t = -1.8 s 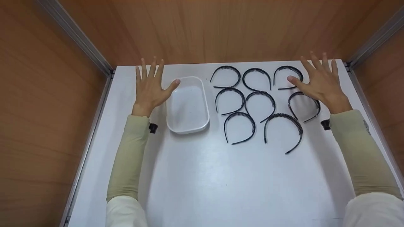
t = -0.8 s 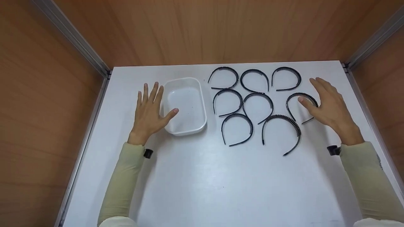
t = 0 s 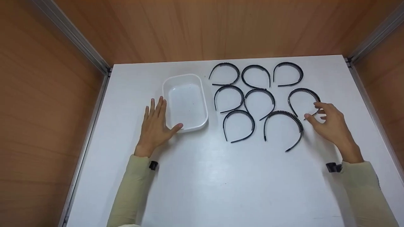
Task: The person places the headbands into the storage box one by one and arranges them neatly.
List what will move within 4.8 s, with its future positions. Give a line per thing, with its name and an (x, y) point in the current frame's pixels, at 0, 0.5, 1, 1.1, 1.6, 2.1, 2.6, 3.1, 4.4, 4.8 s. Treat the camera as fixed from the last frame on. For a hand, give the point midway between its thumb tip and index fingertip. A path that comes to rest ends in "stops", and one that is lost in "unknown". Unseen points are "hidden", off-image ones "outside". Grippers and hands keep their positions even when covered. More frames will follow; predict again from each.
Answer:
large black toothed headband: (283, 113) (283, 113) (284, 113) (283, 112) (286, 114) (287, 116) (285, 113) (277, 104) (248, 88) (239, 83)
right hand: (307, 110) (302, 122) (299, 126) (299, 126) (300, 126) (300, 126) (300, 123) (293, 114) (262, 96) (254, 91)

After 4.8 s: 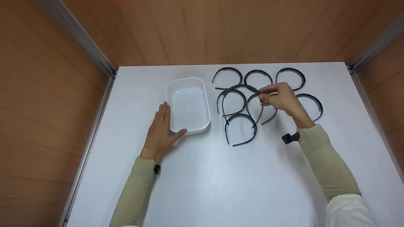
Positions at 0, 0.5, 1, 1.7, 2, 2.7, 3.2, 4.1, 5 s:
large black toothed headband: (242, 86) (228, 81) (213, 78) (194, 80) (191, 85) (189, 91) (187, 92) (190, 96) (190, 96)
right hand: (256, 95) (243, 88) (225, 84) (205, 86) (200, 89) (194, 93) (192, 93) (195, 91) (212, 90)

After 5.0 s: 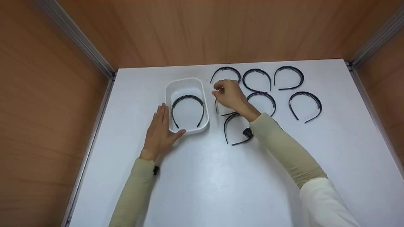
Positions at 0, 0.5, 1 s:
right hand: (210, 90) (220, 88) (238, 83)

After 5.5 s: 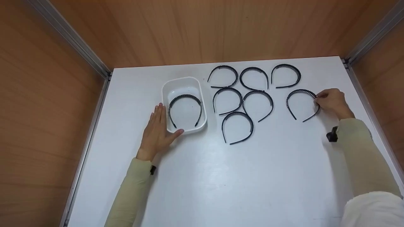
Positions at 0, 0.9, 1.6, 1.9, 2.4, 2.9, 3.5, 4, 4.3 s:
black toothed headband: (304, 91) (303, 88) (294, 83) (289, 80) (280, 78) (270, 75) (260, 73) (249, 73) (241, 72)
right hand: (314, 99) (315, 96) (306, 91) (300, 88) (292, 86) (282, 83) (271, 80) (260, 80) (254, 79)

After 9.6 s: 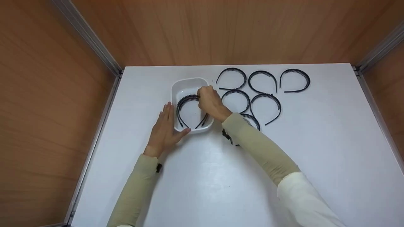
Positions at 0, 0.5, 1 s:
right hand: (198, 99) (197, 94) (205, 92)

